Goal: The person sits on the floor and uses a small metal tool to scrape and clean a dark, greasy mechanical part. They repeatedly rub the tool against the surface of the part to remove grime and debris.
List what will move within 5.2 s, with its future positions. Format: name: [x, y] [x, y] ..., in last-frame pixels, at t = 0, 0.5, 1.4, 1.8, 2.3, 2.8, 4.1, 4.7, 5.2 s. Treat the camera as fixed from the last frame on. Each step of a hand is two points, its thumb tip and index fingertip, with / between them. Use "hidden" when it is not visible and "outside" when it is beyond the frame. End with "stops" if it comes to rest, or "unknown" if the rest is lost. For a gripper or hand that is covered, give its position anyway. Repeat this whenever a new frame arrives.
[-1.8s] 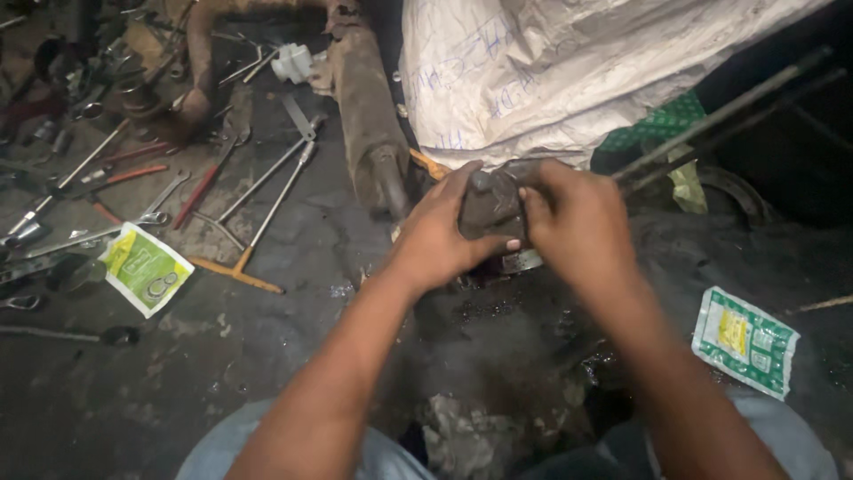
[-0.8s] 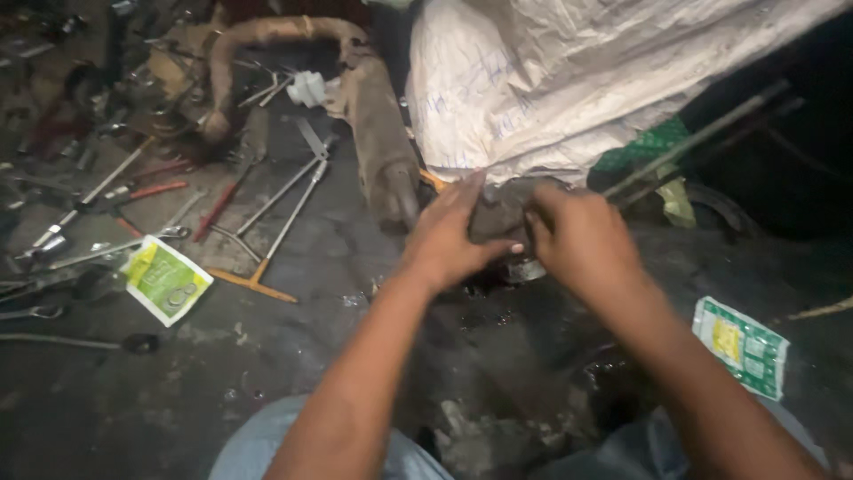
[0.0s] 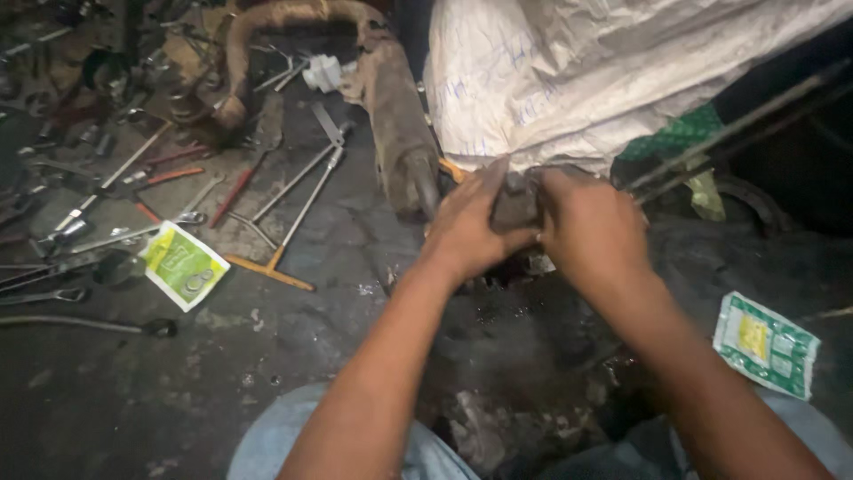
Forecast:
small green-handled screwdriver: hidden hidden hidden [560, 211] hidden hidden hidden [558, 190] [553, 189]
right hand: [548, 203]/[547, 194] [571, 221]/[577, 210] [558, 204]/[559, 182] [564, 214]/[571, 204] [583, 196]/[593, 191] [562, 206]/[564, 188] [600, 194]/[603, 186] [568, 182]/[566, 159] [553, 173]/[548, 150]

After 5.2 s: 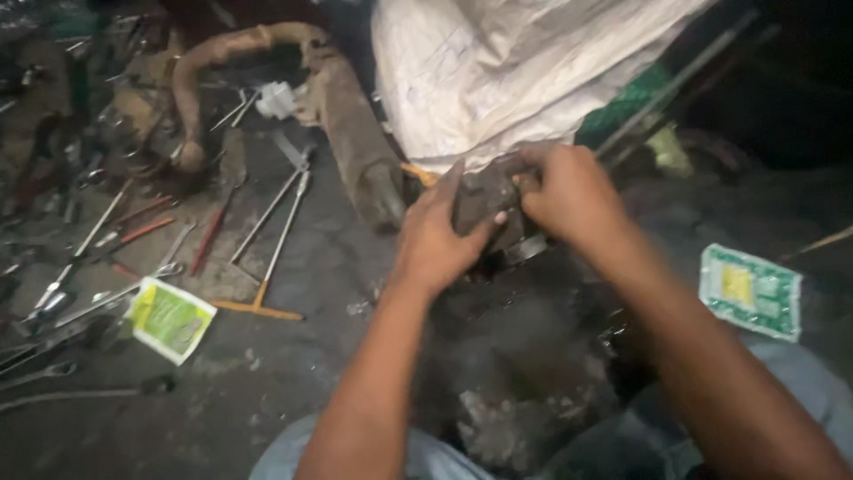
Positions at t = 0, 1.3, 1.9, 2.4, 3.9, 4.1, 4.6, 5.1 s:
small green-handled screwdriver: [517, 191] [565, 245] [565, 243] [524, 274] [504, 270] [502, 264] [496, 274] [497, 262]
left hand: [502, 226]/[458, 164] [480, 203]/[461, 162] [437, 208]/[442, 199] [417, 238]/[419, 227] [447, 255]/[438, 245] [449, 258]/[440, 248] [441, 353]/[453, 347] [528, 342]/[532, 383]
right hand: [514, 175]/[506, 152] [574, 262]/[569, 242] [572, 256]/[569, 239] [528, 282]/[526, 267] [518, 283]/[519, 274] [514, 277]/[515, 270] [497, 281]/[498, 267] [500, 286]/[500, 274]

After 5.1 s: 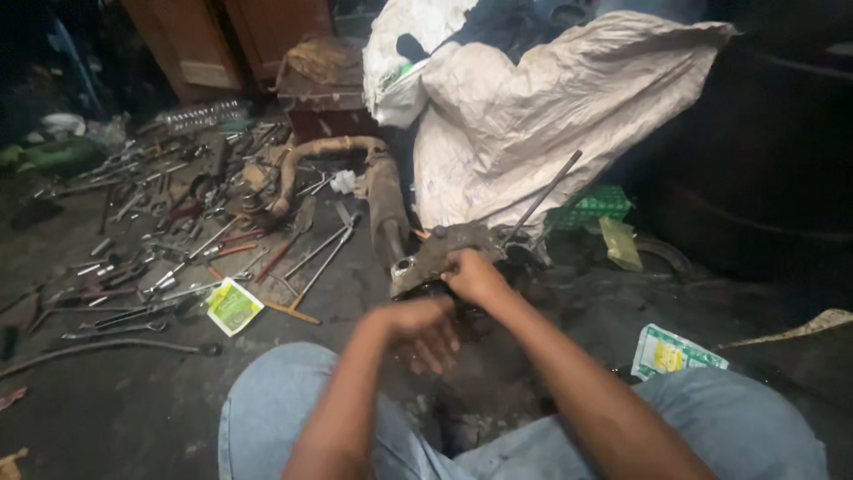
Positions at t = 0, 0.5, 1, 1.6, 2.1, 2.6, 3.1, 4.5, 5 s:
small green-handled screwdriver: [438, 250] [441, 243] [433, 238] [427, 237] [429, 237] [432, 236] [430, 237] [610, 243] [833, 289]
left hand: [453, 317]/[456, 357] [469, 427]/[456, 409] [495, 409]/[484, 398] [469, 422]/[456, 413] [484, 419]/[474, 417] [485, 410]/[476, 411] [491, 402]/[479, 408] [449, 259]/[434, 244] [454, 279]/[442, 268]
right hand: [444, 276]/[447, 269] [441, 250]/[441, 242] [430, 243]/[433, 238] [427, 242]/[434, 239] [428, 240]/[432, 236] [429, 240]/[432, 235] [430, 241]/[432, 232] [617, 249]/[611, 245] [821, 303]/[816, 298]

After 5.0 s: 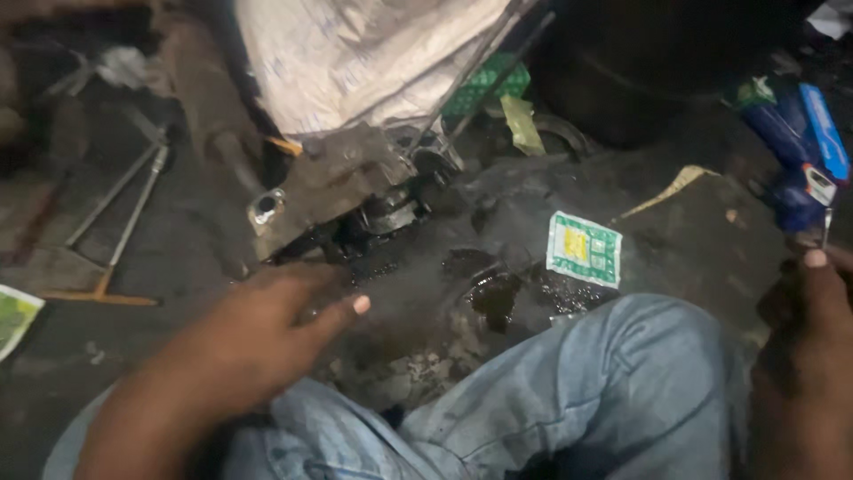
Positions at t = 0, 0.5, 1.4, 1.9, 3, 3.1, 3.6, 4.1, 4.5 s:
small green-handled screwdriver: [825, 237] [797, 318] [457, 223] [412, 239] [386, 248] [390, 238] [407, 210] [384, 218] [383, 218]
left hand: [353, 303]/[335, 275] [360, 323]/[341, 280] [340, 174]/[311, 123] [334, 166]/[303, 116] [338, 160]/[296, 107] [336, 165]/[281, 111] [276, 159]/[273, 135] [287, 166]/[288, 143] [291, 163]/[293, 143]
right hand: [812, 256]/[801, 248] [793, 327]/[786, 324] [457, 229]/[458, 206] [410, 244]/[414, 232] [383, 254]/[386, 241] [387, 241]/[387, 235] [407, 218]/[404, 201] [376, 218]/[382, 211] [382, 221]/[388, 215]

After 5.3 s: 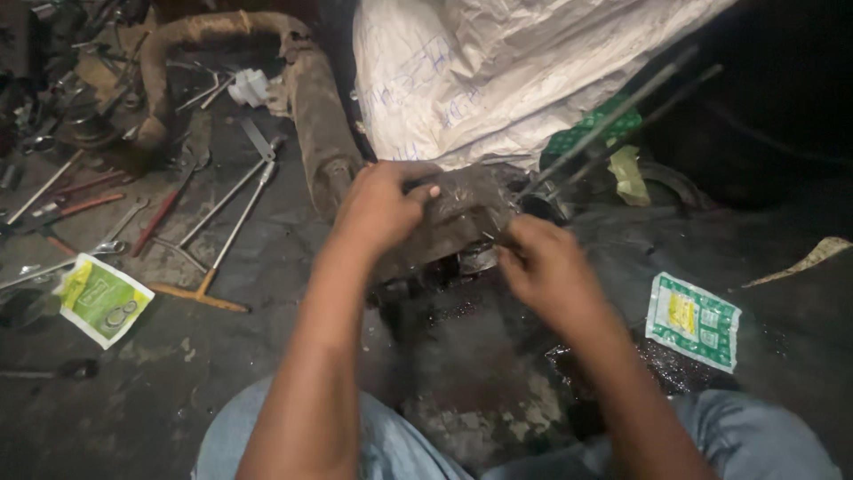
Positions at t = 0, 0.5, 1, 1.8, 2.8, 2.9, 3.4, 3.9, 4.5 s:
small green-handled screwdriver: [501, 243] [486, 237] [493, 248] [505, 253] [510, 257] [504, 253] [515, 245] [526, 245] [549, 231]
left hand: [435, 190]/[433, 169] [434, 190]/[436, 173] [437, 187]/[437, 170] [438, 189]/[439, 172] [437, 191]/[437, 175] [437, 191]/[437, 173] [440, 190]/[438, 174] [440, 193]/[440, 173] [527, 239]/[535, 225]
right hand: [503, 249]/[507, 234] [485, 241]/[487, 242] [492, 256]/[499, 249] [498, 249]/[504, 245] [511, 261]/[513, 258] [504, 258]/[508, 258] [508, 246]/[513, 238] [527, 245]/[533, 246] [549, 238]/[555, 241]

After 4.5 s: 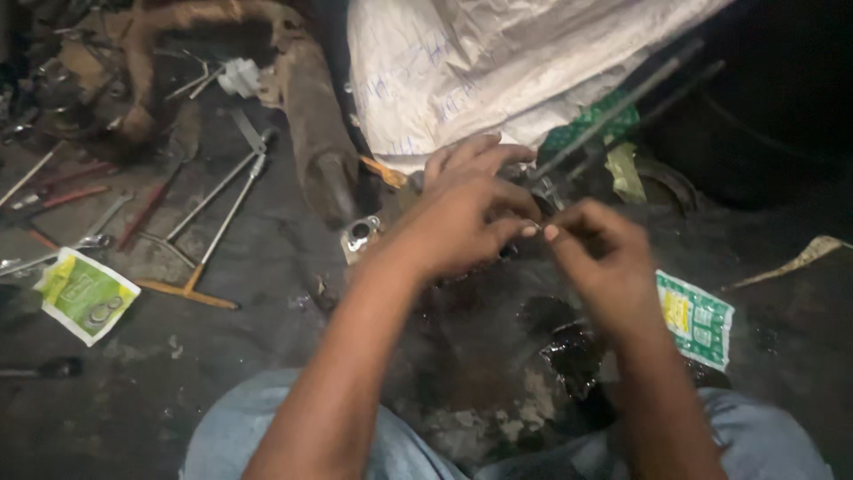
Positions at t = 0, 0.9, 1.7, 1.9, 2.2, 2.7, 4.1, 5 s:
small green-handled screwdriver: [546, 229] [558, 221] [484, 233] [500, 240] [497, 245] [497, 238] [426, 258] [424, 247]
left hand: [524, 238]/[532, 223] [455, 184]/[441, 147] [440, 169]/[453, 148] [438, 169]/[452, 150] [439, 167]/[452, 155] [441, 164]/[454, 155] [430, 183]/[432, 159] [431, 189]/[435, 166]
right hand: [546, 236]/[552, 240] [559, 238]/[559, 210] [481, 242]/[486, 244] [492, 238]/[498, 238] [492, 249]/[503, 245] [493, 253]/[505, 235] [423, 256]/[438, 255] [428, 263]/[440, 257]

